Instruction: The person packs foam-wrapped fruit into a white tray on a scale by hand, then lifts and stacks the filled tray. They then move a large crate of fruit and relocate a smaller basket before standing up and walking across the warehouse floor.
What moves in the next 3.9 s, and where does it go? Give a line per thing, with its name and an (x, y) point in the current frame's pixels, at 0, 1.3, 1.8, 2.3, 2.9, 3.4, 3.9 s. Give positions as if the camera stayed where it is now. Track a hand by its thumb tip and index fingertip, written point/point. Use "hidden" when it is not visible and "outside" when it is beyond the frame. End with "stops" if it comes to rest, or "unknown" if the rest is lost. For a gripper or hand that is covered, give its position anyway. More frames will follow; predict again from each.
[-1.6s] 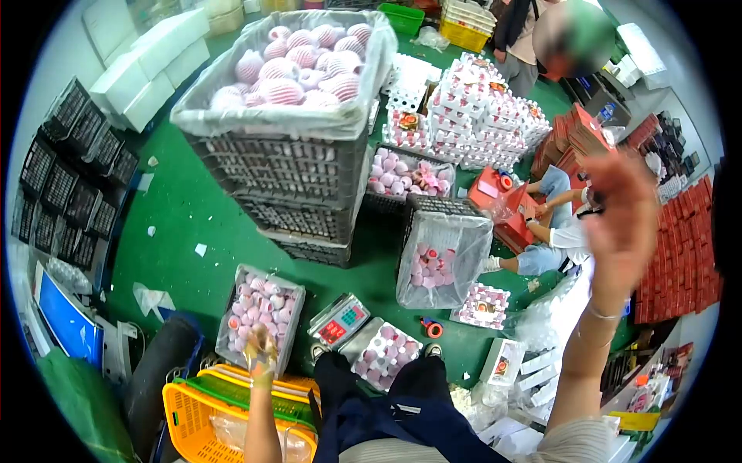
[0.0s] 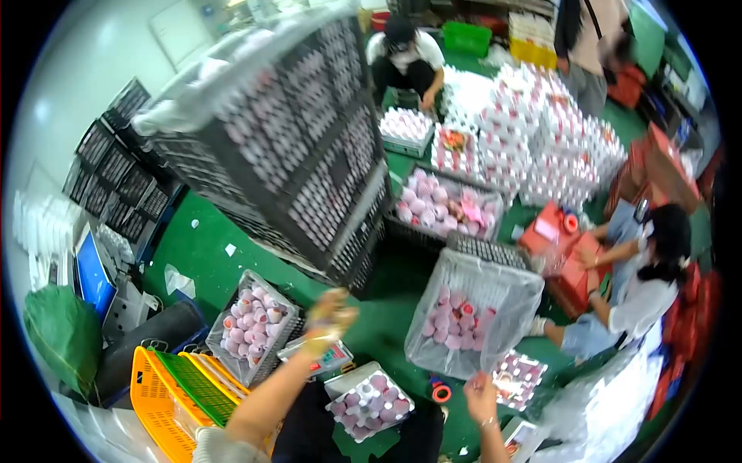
left hand: (338, 304)/(339, 293) (132, 172)/(143, 167) (159, 375)/(161, 379) (185, 149)/(188, 150) (196, 169)/(197, 173) (202, 148)/(202, 152) (236, 128)/(237, 130)
right hand: (469, 386)/(479, 373) (170, 115)/(168, 102) (150, 109)/(149, 90) (215, 179)/(215, 180) (233, 185)/(233, 189) (197, 201)/(199, 206) (170, 259)/(170, 256)

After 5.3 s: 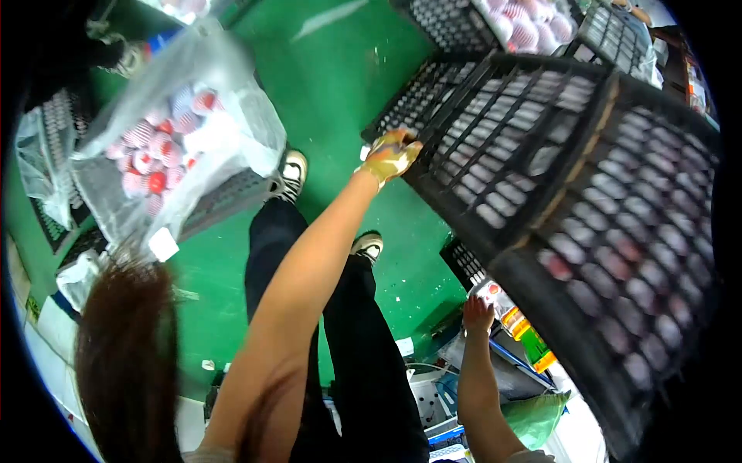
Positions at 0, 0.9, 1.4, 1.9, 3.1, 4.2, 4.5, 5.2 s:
left hand: (417, 145)/(409, 135) (424, 137)/(422, 139) (418, 132)/(423, 131) (382, 144)/(388, 145) (338, 415)/(343, 410) unknown
right hand: (493, 298)/(480, 294) (509, 249)/(505, 237) (507, 248)/(505, 238) (486, 262)/(485, 249) (469, 397)/(463, 396) (515, 382)/(511, 382) (583, 361)/(581, 361) unknown

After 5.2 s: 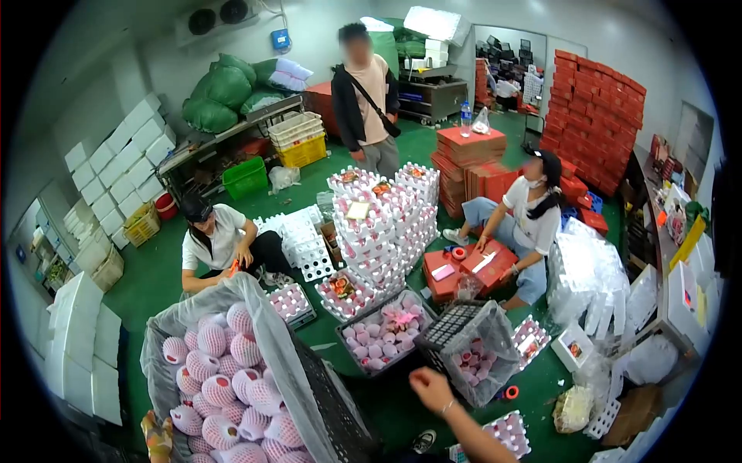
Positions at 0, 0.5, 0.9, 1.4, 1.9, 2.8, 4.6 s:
left hand: (164, 424)/(150, 412) (168, 428)/(152, 416) (168, 423)/(151, 412) (168, 427)/(151, 416) (167, 427)/(150, 416) (172, 370)/(161, 357) unknown
right hand: (415, 382)/(415, 377) (447, 409)/(446, 407) (428, 420)/(428, 417) (445, 403)/(444, 400) (442, 410)/(441, 408) (445, 430)/(444, 428) unknown

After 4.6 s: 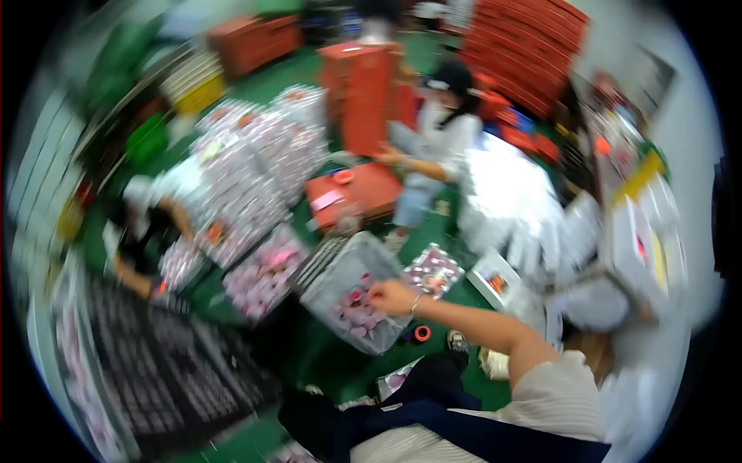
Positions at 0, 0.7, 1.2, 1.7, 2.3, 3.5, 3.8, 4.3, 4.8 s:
large black plastic-lined crate full of foam-wrapped fruit: (122, 365) (123, 378) (135, 384) (149, 383) (161, 393) (375, 341) (334, 368) (274, 345) (293, 348)

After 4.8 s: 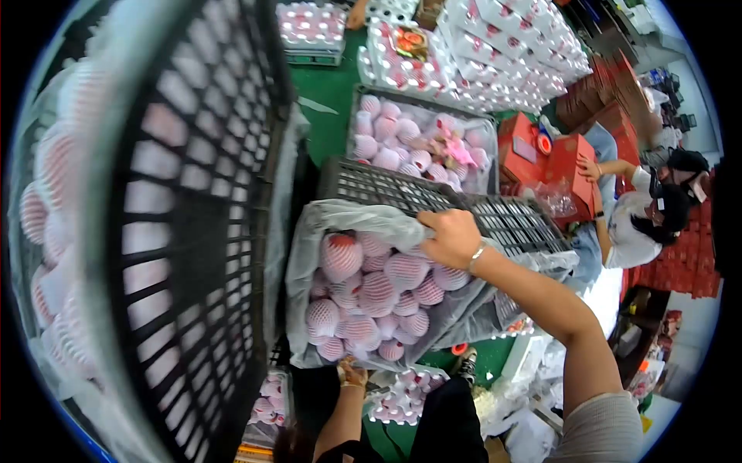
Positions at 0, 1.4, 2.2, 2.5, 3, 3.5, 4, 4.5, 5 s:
large black plastic-lined crate full of foam-wrapped fruit: (377, 275) (362, 269) (369, 293) stops
left hand: (342, 356)/(349, 355) (343, 318)/(321, 310) (339, 331)/(326, 308) (329, 336)/(312, 311) (350, 341)/(330, 327) (365, 344)/(336, 326) (393, 356)/(369, 338) (498, 282)/(494, 247) (479, 271)/(474, 253)
right hand: (423, 237)/(424, 223) (472, 329)/(485, 304) (482, 414)/(484, 408) (476, 413)/(478, 408) (460, 416)/(461, 412) (451, 416)/(451, 412) (486, 413)/(486, 409) (540, 399)/(539, 397) (587, 307)/(598, 301)

